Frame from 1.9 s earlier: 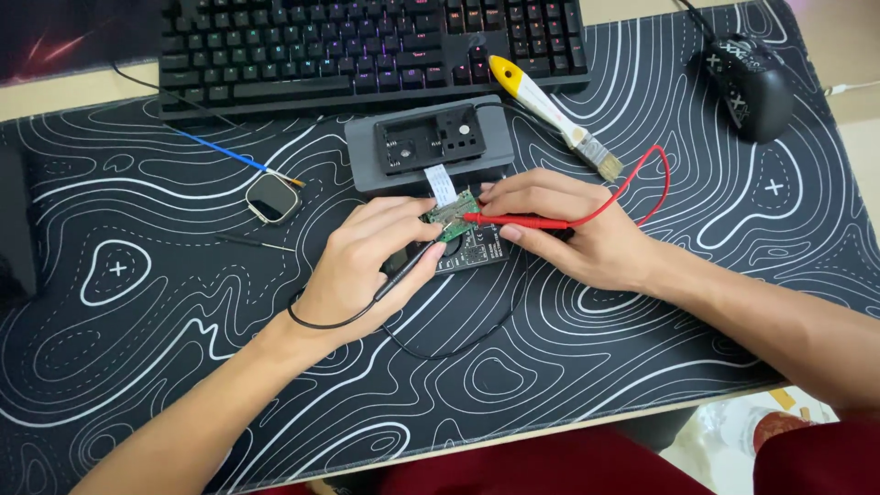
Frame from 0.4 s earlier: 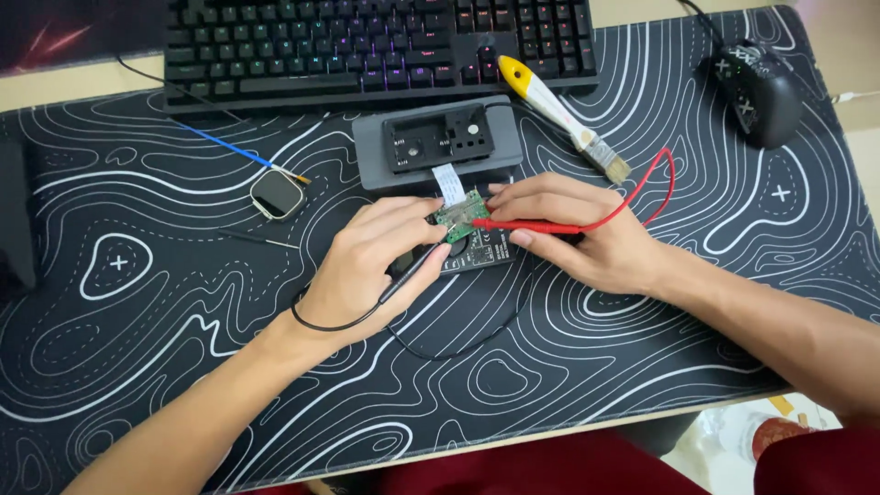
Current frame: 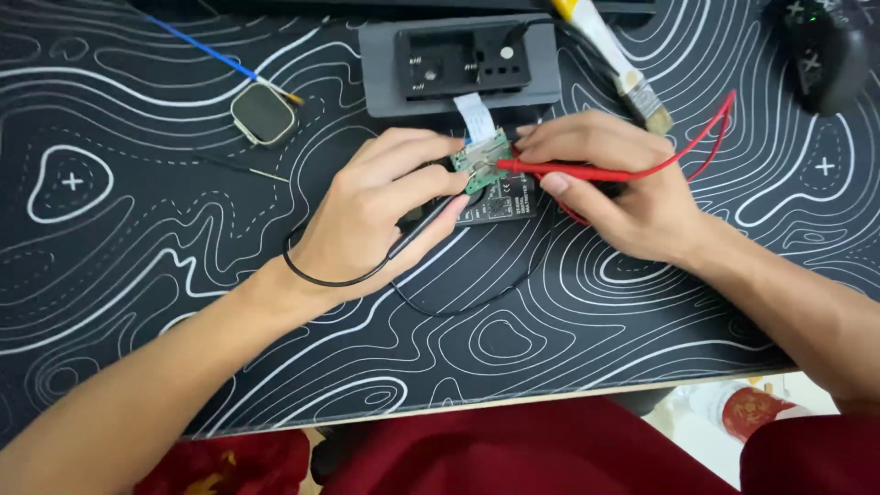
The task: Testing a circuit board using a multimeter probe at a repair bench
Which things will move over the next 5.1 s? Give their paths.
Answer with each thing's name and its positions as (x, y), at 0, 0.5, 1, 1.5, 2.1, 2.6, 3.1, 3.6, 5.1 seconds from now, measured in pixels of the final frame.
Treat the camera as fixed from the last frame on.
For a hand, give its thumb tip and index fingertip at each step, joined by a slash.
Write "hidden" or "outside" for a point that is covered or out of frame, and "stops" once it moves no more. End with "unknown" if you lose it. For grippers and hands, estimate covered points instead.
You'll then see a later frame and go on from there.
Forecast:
red multimeter probe: (567, 170) (563, 170) (567, 167) (583, 156) (582, 167) (567, 169) (591, 171) (553, 172) (554, 171)
black multimeter probe: (424, 224) (428, 231) (434, 233) (442, 229) (439, 235) (432, 226) (451, 223) (421, 234) (426, 230)
green circuit board with ribbon cable: (483, 161) (487, 162) (490, 165) (505, 158) (506, 165) (493, 161) (511, 160) (477, 168) (481, 164)
left hand: (465, 198)/(464, 184) (466, 195)/(467, 191) (473, 196)/(471, 191) (488, 189)/(486, 181) (486, 197)/(481, 192) (476, 191)/(475, 178) (480, 182)/(478, 183) (457, 200)/(440, 197) (463, 197)/(458, 191)
right hand: (543, 176)/(526, 158) (544, 171)/(527, 157) (545, 170)/(530, 155) (558, 165)/(539, 141) (557, 176)/(539, 151) (548, 177)/(532, 151) (575, 180)/(569, 145) (535, 177)/(525, 149) (535, 183)/(513, 157)

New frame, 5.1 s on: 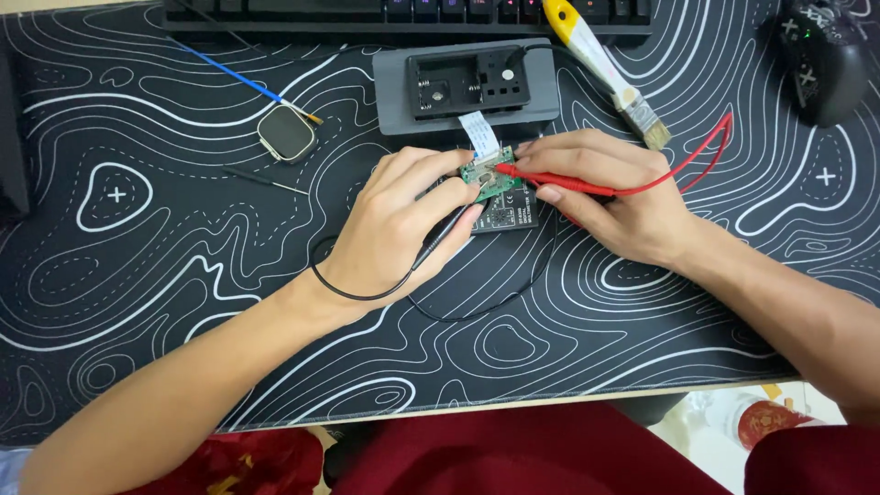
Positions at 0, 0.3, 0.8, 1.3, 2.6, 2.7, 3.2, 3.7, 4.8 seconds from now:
red multimeter probe: (558, 180) (564, 177) (571, 178) (578, 187) (575, 154) (575, 151) (577, 151) (583, 147) (585, 155)
right hand: (541, 190)/(520, 167) (541, 180)/(521, 164) (547, 178)/(528, 167) (550, 188)/(530, 177) (551, 159)/(536, 148) (554, 156)/(535, 144) (556, 152)/(538, 155) (563, 145)/(544, 146) (563, 150)/(543, 148)

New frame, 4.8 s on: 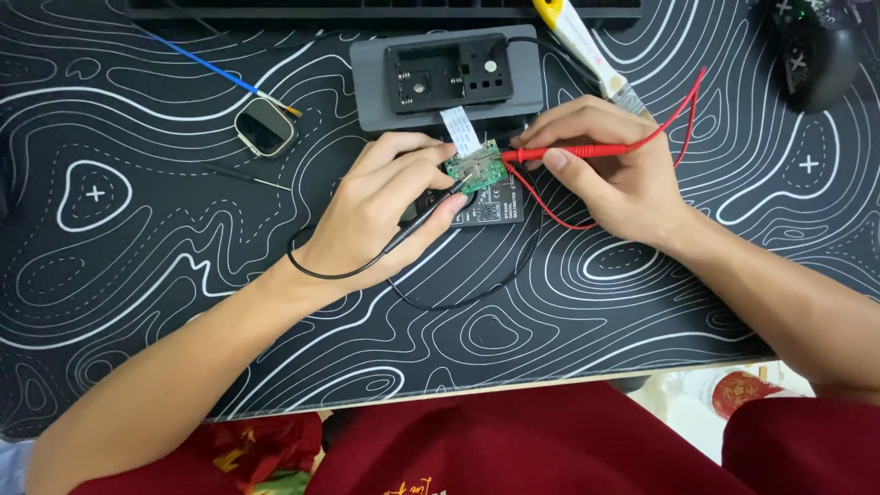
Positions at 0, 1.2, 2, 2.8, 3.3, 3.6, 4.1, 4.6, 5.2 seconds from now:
black multimeter probe: (419, 220) (427, 197) (423, 202) (422, 210) (426, 204) (427, 207) (425, 212) (429, 202) (419, 214)
left hand: (461, 198)/(448, 182) (466, 178)/(454, 173) (458, 181)/(453, 180) (458, 182)/(451, 182) (460, 179)/(456, 179) (460, 181)/(456, 181) (460, 179)/(447, 186) (466, 178)/(463, 174) (454, 184)/(446, 191)

